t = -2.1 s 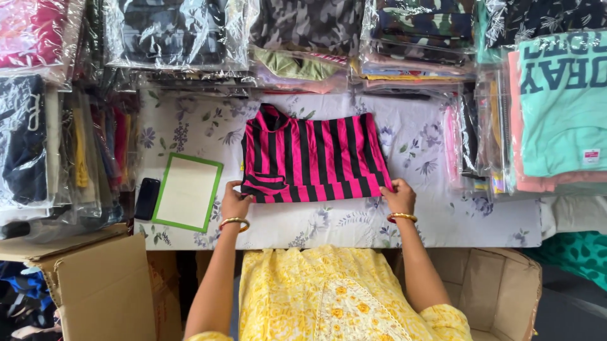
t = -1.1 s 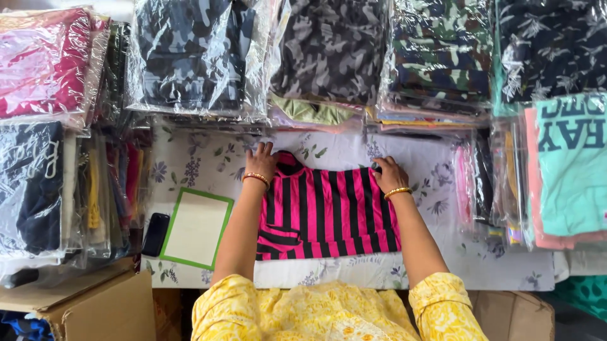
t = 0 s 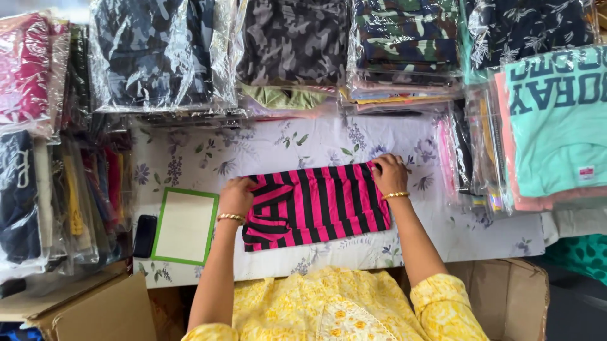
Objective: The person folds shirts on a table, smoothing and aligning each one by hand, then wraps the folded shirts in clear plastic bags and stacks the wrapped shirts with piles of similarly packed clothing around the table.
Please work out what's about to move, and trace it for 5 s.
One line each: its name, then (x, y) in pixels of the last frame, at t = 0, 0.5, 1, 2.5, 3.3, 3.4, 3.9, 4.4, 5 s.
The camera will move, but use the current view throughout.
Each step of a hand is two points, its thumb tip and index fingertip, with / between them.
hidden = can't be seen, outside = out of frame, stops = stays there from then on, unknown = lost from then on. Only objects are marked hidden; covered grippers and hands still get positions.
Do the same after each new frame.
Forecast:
pink and black striped shirt: (317, 206) (313, 203) (314, 209) (271, 209) (322, 169) (318, 186) (319, 197) stops
left hand: (248, 192)/(254, 189) (303, 218)/(309, 213) (377, 250)/(385, 230) (254, 233)/(234, 223) (293, 200)/(296, 198) (292, 220)/(299, 214) (313, 188)/(310, 167) (310, 193)/(299, 170) (286, 234)/(282, 232)
right hand: (374, 169)/(374, 162) (371, 170)/(376, 164) (373, 177)/(374, 166) (251, 180)/(241, 174) (372, 187)/(366, 180) (367, 208)/(359, 203) (320, 192)/(320, 167) (332, 191)/(337, 165) (365, 220)/(368, 215)

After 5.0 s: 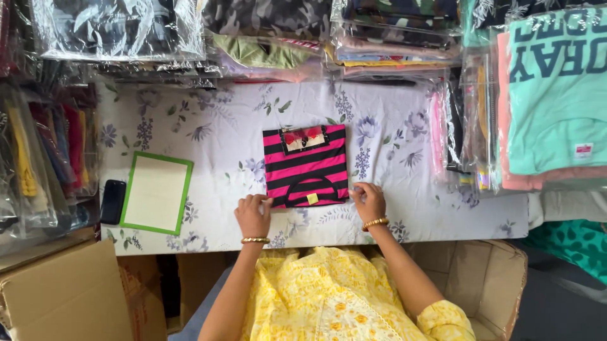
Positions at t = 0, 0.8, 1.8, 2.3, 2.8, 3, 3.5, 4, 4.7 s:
left hand: (269, 201)/(266, 199) (270, 193)/(265, 185) (299, 153)/(296, 130) (298, 161)/(292, 137) (274, 222)/(271, 197) (251, 219)/(241, 195) (281, 226)/(276, 202) (282, 233)/(278, 211) (273, 230)/(272, 209)
right hand: (352, 191)/(356, 186) (347, 197)/(350, 190) (310, 151)/(314, 128) (314, 163)/(318, 140) (362, 218)/(371, 197) (408, 241)/(420, 232) (390, 259)/(398, 260) (406, 252)/(417, 248) (413, 242)/(433, 235)

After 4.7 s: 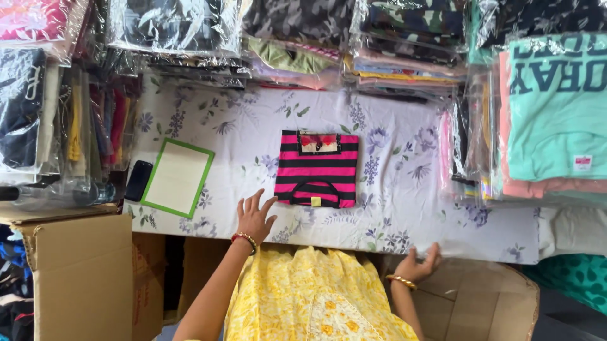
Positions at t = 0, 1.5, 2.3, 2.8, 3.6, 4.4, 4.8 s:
pink and black striped shirt: (317, 170) (307, 170) (361, 182) (360, 168) (378, 165) (336, 172) (337, 168)
clear plastic bag: (455, 263) (267, 167) (261, 165) (261, 165) (265, 165) stops
left hand: (274, 218)/(275, 198) (258, 191)/(249, 162) (301, 197)/(302, 179) (355, 194)/(354, 184) (264, 212)/(263, 192) (291, 202)/(290, 195) (295, 186)/(300, 183)
right hand: (412, 248)/(433, 243) (325, 179)/(337, 168) (382, 193)/(397, 178) (355, 198)/(376, 169) (379, 179)/(381, 173) (340, 189)/(341, 176) (341, 188)/(345, 166)

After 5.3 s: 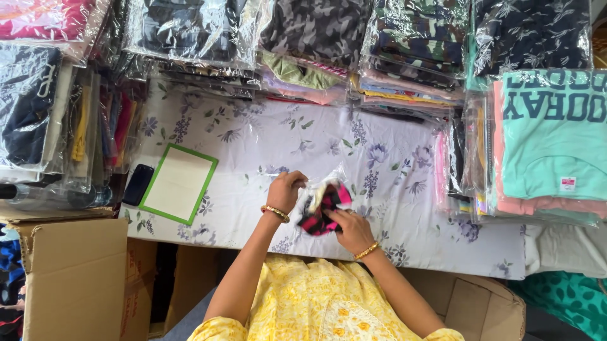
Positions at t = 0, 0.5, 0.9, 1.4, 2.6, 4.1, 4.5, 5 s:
pink and black striped shirt: (323, 207) (318, 214) (322, 208) (324, 173) stops
clear plastic bag: (303, 185) (312, 178) (308, 177) (326, 174) (330, 153) (304, 179) (310, 180) (311, 181)
left hand: (298, 185)/(303, 178) (307, 192)/(312, 189) (316, 201)/(322, 197) (342, 218)/(350, 212) (350, 221)/(343, 186) (286, 210)/(294, 207) stops
right hand: (340, 227)/(325, 209) (333, 223)/(318, 198) (328, 218)/(329, 195) (330, 198)/(333, 180) (330, 205)/(317, 198) (339, 201)/(331, 181) (328, 197)/(326, 180) (324, 207)/(317, 193)

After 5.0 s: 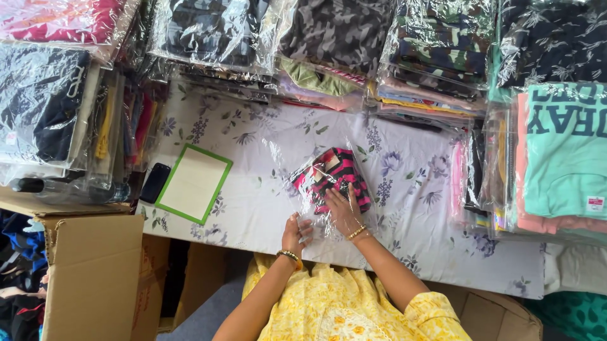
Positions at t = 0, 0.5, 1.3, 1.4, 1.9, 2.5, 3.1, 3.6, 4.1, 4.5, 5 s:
pink and black striped shirt: (332, 183) (322, 191) (325, 180) (320, 184) (319, 170) (318, 164) (317, 160) (315, 163) (312, 165) (310, 161) (321, 153)
clear plastic bag: (321, 188) (318, 192) (323, 185) (322, 186) (323, 174) (326, 168) (326, 167) (325, 175) (315, 169) (312, 165) (320, 155)
left hand: (292, 217)/(298, 214) (284, 217)/(294, 214) (285, 219)/(295, 216) (284, 220)/(294, 217) (283, 221)/(294, 217) (284, 221)/(294, 218) (286, 219)/(295, 217) (283, 209)/(278, 203) (286, 207)/(273, 193) (285, 208)/(273, 184) (272, 171)/(277, 166)
right hand: (332, 213)/(326, 199) (317, 207)/(314, 188) (303, 199)/(305, 173) (302, 207)/(298, 182) (302, 194)/(305, 163) (312, 183)/(320, 154) (308, 192)/(313, 167) (392, 227)/(386, 221) (363, 184)/(366, 170) (356, 194)/(356, 172) (372, 157)/(371, 156)

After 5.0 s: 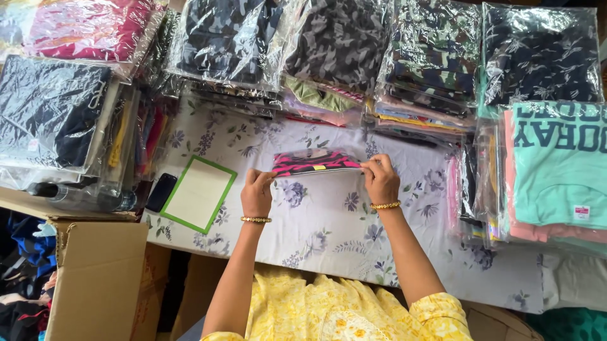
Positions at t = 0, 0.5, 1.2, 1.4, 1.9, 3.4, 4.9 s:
pink and black striped shirt: (317, 164) (308, 193) (285, 193) (248, 174) (204, 143) (225, 144) (225, 144)
clear plastic bag: (317, 164) (309, 194) (282, 193) (244, 174) (198, 141) (225, 146) (225, 146)
mint HOORAY shirt bundled with peach shirt: (560, 170) (560, 170) (560, 170) (560, 170) (560, 170) (575, 191) (343, 190)
left hand: (270, 180)/(275, 176) (266, 222)/(262, 212) (251, 201)/(247, 194) (216, 179)/(211, 171) (187, 153)/(179, 140) (371, 220)/(377, 210) (369, 195)/(375, 189)
right hand: (365, 168)/(364, 167) (362, 216)/(364, 205) (325, 214)/(331, 195) (303, 209)/(311, 188) (316, 224)/(328, 207) (512, 225)/(526, 208) (424, 236)/(444, 215)

